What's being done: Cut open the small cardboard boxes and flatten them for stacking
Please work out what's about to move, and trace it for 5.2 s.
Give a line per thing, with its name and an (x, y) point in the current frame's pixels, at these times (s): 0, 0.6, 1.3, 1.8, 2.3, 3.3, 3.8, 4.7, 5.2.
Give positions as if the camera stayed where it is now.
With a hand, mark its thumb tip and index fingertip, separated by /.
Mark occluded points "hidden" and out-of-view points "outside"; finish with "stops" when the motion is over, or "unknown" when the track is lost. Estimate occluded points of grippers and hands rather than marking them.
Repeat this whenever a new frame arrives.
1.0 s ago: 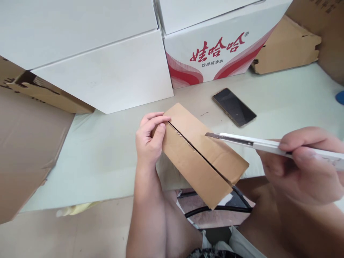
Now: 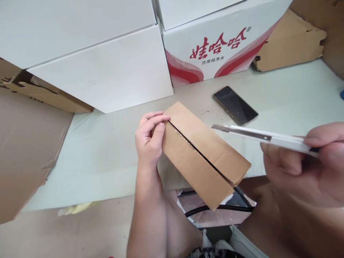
small brown cardboard box: (202, 154) (200, 154) (199, 153) (197, 153) (195, 153) (197, 151) (197, 152) (205, 149) (214, 148)
white utility knife: (282, 140) (244, 149) (236, 149) (235, 151) (234, 150) (234, 151) (242, 147) (272, 130) (271, 116)
left hand: (161, 122)/(169, 119) (161, 122)/(170, 119) (161, 121)/(169, 119) (160, 121)/(170, 119) (159, 121)/(169, 119) (159, 124)/(169, 119) (160, 125)/(169, 120) (170, 121)/(180, 119) (175, 115)/(176, 113)
right hand: (310, 145)/(299, 152) (248, 175)/(242, 168) (231, 164)/(234, 169) (230, 167)/(230, 172) (228, 166)/(229, 170) (230, 166)/(230, 170) (238, 172)/(242, 168) (293, 136)/(274, 146) (273, 129)/(254, 121)

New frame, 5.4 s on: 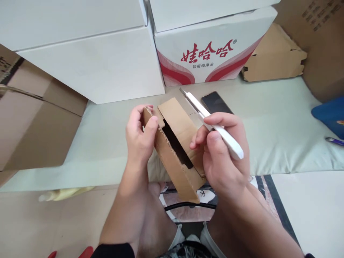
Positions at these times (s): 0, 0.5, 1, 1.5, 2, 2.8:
white utility knife: (212, 122) (207, 113) (182, 121) (236, 103) (202, 118) (204, 123)
left hand: (154, 113)/(151, 114) (140, 111)/(140, 121) (139, 111)/(138, 121) (138, 112)/(138, 120) (139, 114)/(138, 120) (133, 111)/(133, 123)
right hand: (211, 133)/(202, 124) (193, 141)/(190, 125) (189, 148)/(172, 129) (222, 115)/(221, 108) (200, 127)/(196, 125) (223, 115)/(215, 118)

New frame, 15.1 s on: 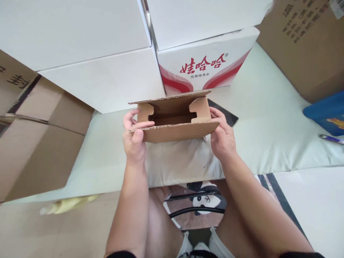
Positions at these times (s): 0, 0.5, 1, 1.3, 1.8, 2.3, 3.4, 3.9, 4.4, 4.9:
small brown cardboard box: (173, 119) (180, 118) stops
right hand: (210, 124)/(202, 108) (236, 123)/(211, 105) (242, 125)/(206, 111) (240, 127)/(200, 130) (240, 126)/(205, 124) (241, 125)/(211, 108) (235, 125)/(211, 110) (232, 125)/(207, 111) (231, 125)/(205, 117) (222, 122)/(206, 116)

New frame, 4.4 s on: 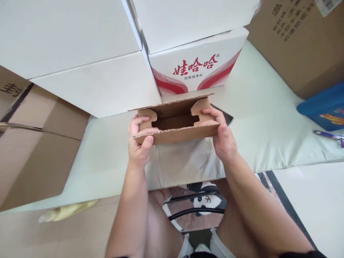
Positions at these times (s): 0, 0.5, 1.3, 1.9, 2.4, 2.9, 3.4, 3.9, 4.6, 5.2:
left hand: (151, 137)/(157, 134) (152, 134)/(149, 122) (154, 148)/(155, 147) (152, 146)/(161, 135) (153, 141)/(156, 127) (154, 144)/(160, 130) (149, 146)/(156, 131) (149, 146)/(155, 130) (150, 142)/(157, 130) (150, 140)/(157, 129)
right hand: (222, 125)/(197, 118) (213, 123)/(198, 118) (208, 142)/(196, 146) (214, 143)/(189, 131) (215, 125)/(199, 110) (214, 128)/(192, 126) (220, 130)/(196, 126) (217, 130)/(200, 123) stops

